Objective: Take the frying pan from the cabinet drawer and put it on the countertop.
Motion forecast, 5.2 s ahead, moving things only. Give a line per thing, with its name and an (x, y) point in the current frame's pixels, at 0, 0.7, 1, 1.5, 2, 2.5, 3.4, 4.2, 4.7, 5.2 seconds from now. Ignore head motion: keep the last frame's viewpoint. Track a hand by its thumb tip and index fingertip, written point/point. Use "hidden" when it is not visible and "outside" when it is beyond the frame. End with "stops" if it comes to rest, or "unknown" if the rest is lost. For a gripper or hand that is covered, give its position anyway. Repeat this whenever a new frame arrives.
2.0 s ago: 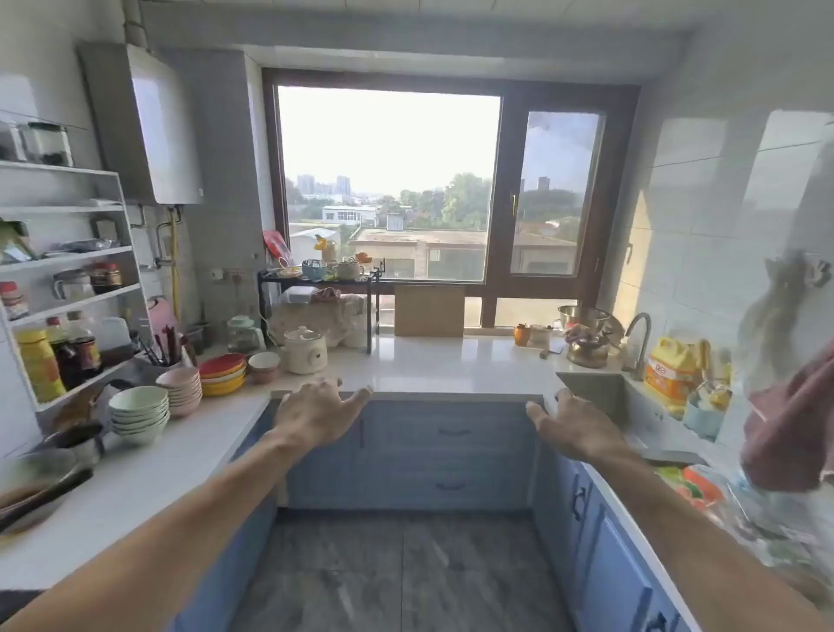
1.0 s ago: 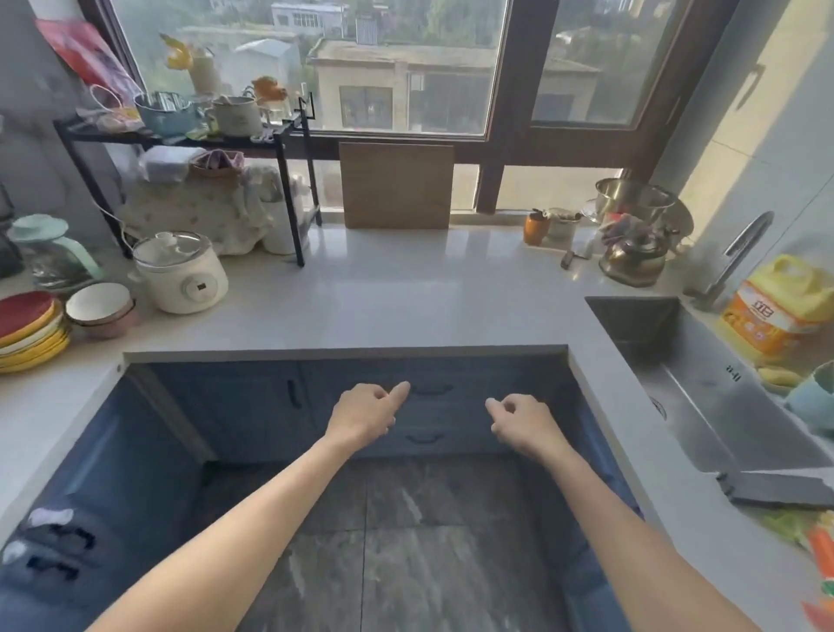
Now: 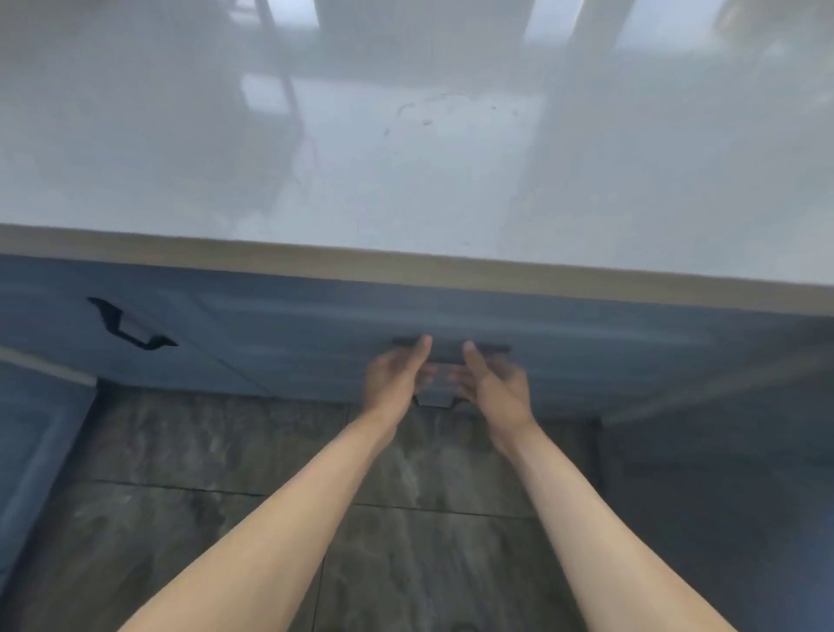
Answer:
wide blue drawer with wire rack: (451, 341) (449, 381) (446, 476) (443, 578) (439, 470) stops
black frying pan: hidden hidden (307, 459) (307, 459) (307, 459) (307, 459) (319, 447) (308, 470) (252, 364) (456, 77)
left hand: (424, 340)/(426, 364) (419, 386)/(430, 410) (412, 493)/(424, 523) (407, 610)/outside outside outside/(78, 527) (256, 401)/(255, 390) (177, 421)/(209, 380) outside/(72, 236) (269, 32)/(318, 22)
right hand: (465, 345)/(466, 364) (467, 392)/(468, 418) (467, 502)/(457, 513) (466, 622)/outside outside outside/(616, 574) (404, 470)/(433, 492) (460, 466)/(500, 514) (568, 346)/(614, 423) (655, 64)/(659, 121)

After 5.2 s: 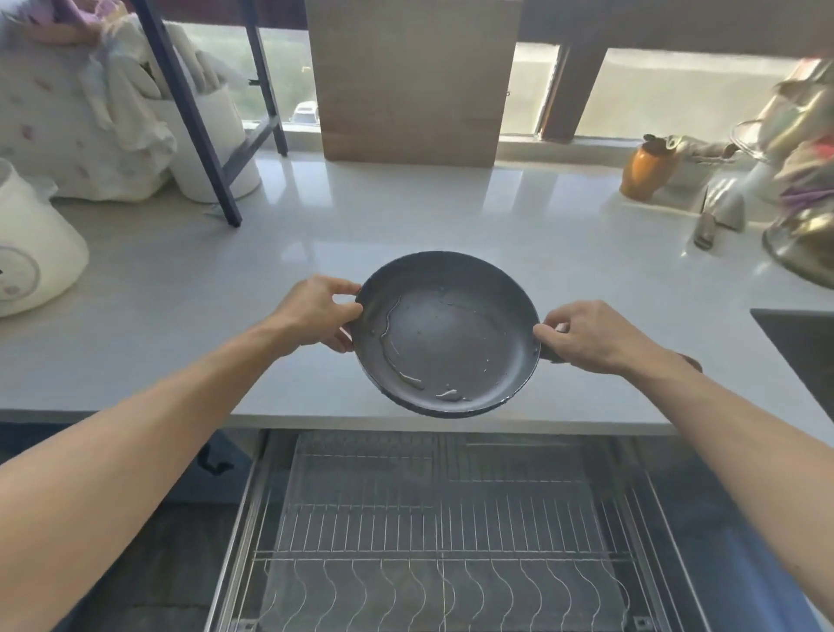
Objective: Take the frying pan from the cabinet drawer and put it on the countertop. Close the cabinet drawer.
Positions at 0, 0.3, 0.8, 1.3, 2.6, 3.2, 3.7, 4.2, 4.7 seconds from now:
wide blue drawer with wire rack: (446, 560) (446, 560) (446, 560) (446, 560) outside (451, 557) (447, 463) (445, 448) (449, 459)
black frying pan: (446, 334) (462, 336) stops
left hand: (349, 308)/(370, 294) (373, 314)/(391, 301) (376, 321)/(394, 309) (397, 363)/(350, 298) outside (451, 587)/(435, 605) (445, 476)/(433, 486) (443, 456)/(430, 467) (439, 471)/(415, 465)
right hand: (537, 330)/(544, 353) (545, 334)/(551, 355) (542, 335)/(550, 357) (573, 370)/(586, 341) outside (469, 580)/(471, 603) (463, 472)/(463, 495) (462, 452)/(458, 469) (465, 471)/(477, 471)

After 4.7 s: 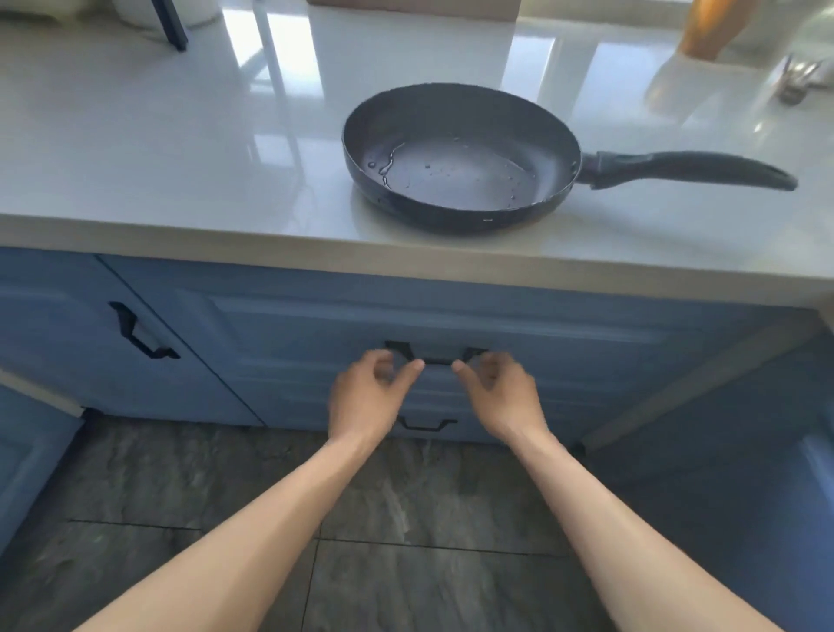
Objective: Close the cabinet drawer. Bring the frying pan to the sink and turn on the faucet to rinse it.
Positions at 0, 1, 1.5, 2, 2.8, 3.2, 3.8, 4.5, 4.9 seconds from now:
black frying pan: (461, 156) (461, 156) (472, 168) outside outside outside outside outside outside
left hand: (424, 358)/(396, 357) (380, 114)/(338, 138) (368, 155)/(371, 153) (813, 27)/(822, 31) outside (821, 318)/(824, 313) outside outside outside/(825, 310)
right hand: (459, 359)/(474, 367) (568, 133)/(594, 154) (587, 161)/(618, 190) outside outside outside outside outside outside

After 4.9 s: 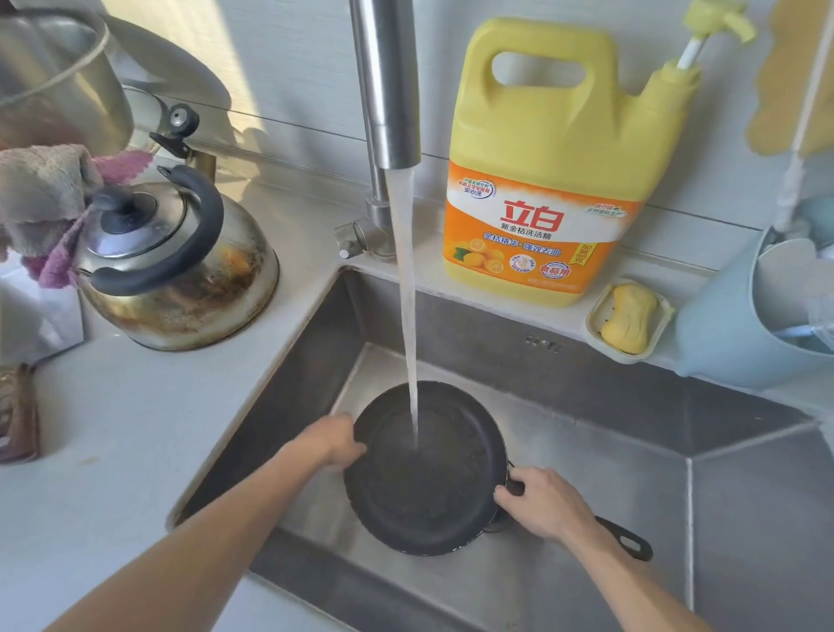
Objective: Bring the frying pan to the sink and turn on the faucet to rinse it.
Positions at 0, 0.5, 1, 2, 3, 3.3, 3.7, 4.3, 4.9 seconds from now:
black frying pan: (426, 466) (452, 449) (442, 451) (443, 439) (446, 432) (446, 427) (451, 411) (448, 411) (448, 423)
left hand: (364, 440)/(347, 431) (368, 429)/(365, 419) (357, 415)/(364, 396) (354, 425)/(357, 399) (353, 446)/(372, 400) (350, 432)/(372, 396) (361, 406)/(367, 375) (343, 418)/(363, 384) (353, 408)/(368, 382)
right hand: (501, 487)/(521, 506) (540, 474)/(563, 488) (535, 478)/(578, 496) (537, 463)/(574, 477) (539, 465)/(575, 474) (538, 460)/(572, 481) (554, 445)/(544, 446) (554, 450)/(548, 422) (558, 454)/(542, 409)

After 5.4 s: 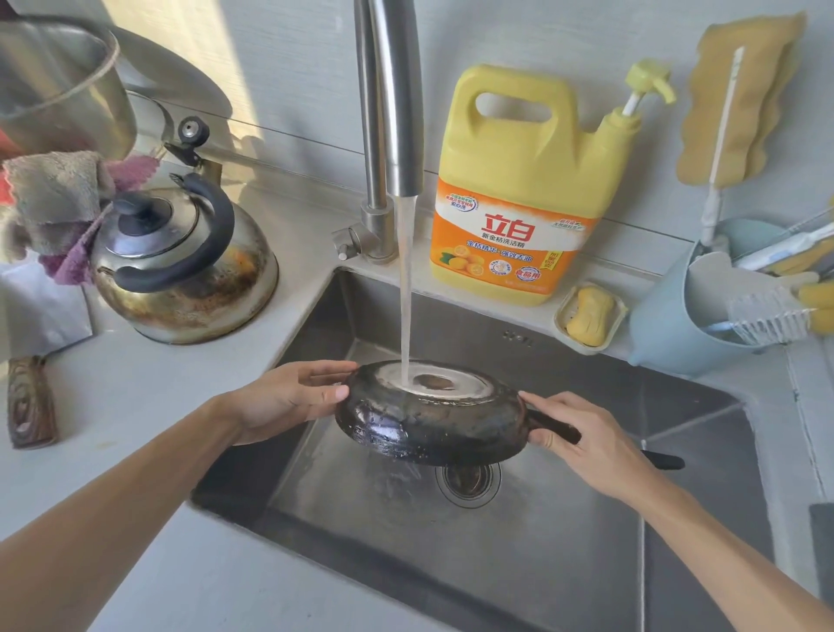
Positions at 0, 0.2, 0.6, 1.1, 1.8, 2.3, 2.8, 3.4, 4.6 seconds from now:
black frying pan: (433, 412) (430, 423) (428, 428) (425, 418) (412, 433) (422, 431) (424, 418) (433, 432) (435, 417)
left hand: (349, 390)/(358, 366) (360, 402)/(362, 367) (355, 414)/(359, 360) (353, 398)/(351, 364) (342, 410)/(344, 376) (342, 445)/(349, 399) (338, 433)/(344, 387) (347, 397)/(360, 388) (345, 414)/(353, 354)
right hand: (531, 428)/(520, 391) (530, 444)/(519, 396) (516, 463)/(514, 382) (507, 453)/(503, 385) (493, 478)/(485, 417) (517, 466)/(503, 427) (516, 465)/(536, 467) (537, 439)/(534, 418) (528, 461)/(522, 391)

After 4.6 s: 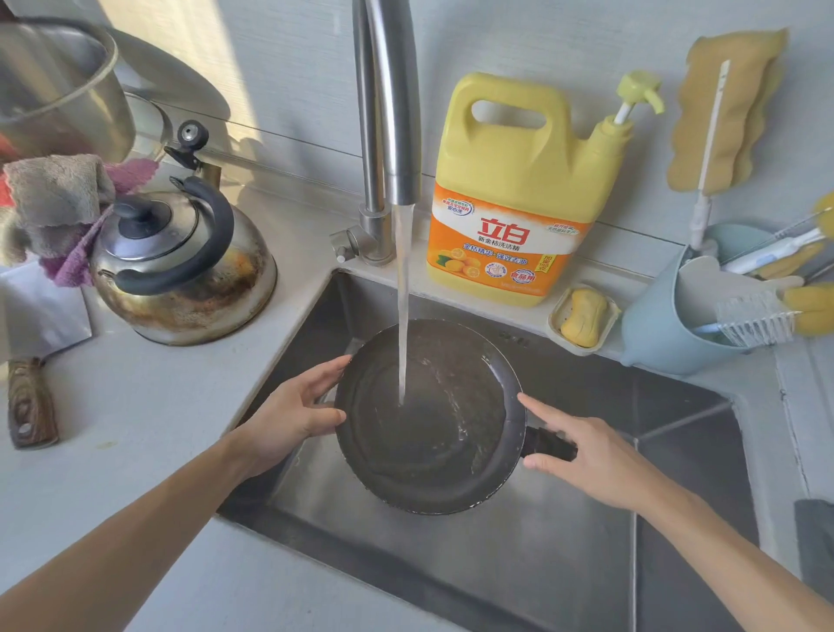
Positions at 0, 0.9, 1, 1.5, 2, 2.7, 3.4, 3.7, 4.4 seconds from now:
black frying pan: (431, 417) (411, 440) (415, 439) (416, 446) (417, 436) (440, 393) (455, 361) (447, 365) (450, 424)
left hand: (344, 414)/(351, 355) (324, 421)/(347, 365) (322, 423)/(347, 369) (340, 300)/(333, 250) (351, 325)/(343, 278) (342, 383)/(362, 352) (350, 379)/(348, 352) (339, 380)/(347, 352) (335, 381)/(351, 336)
right hand: (522, 460)/(517, 391) (503, 483)/(498, 411) (507, 481)/(503, 408) (511, 490)/(502, 417) (514, 476)/(507, 406) (543, 441)/(547, 374) (572, 407)/(584, 371) (561, 411)/(573, 362) (587, 490)/(572, 394)

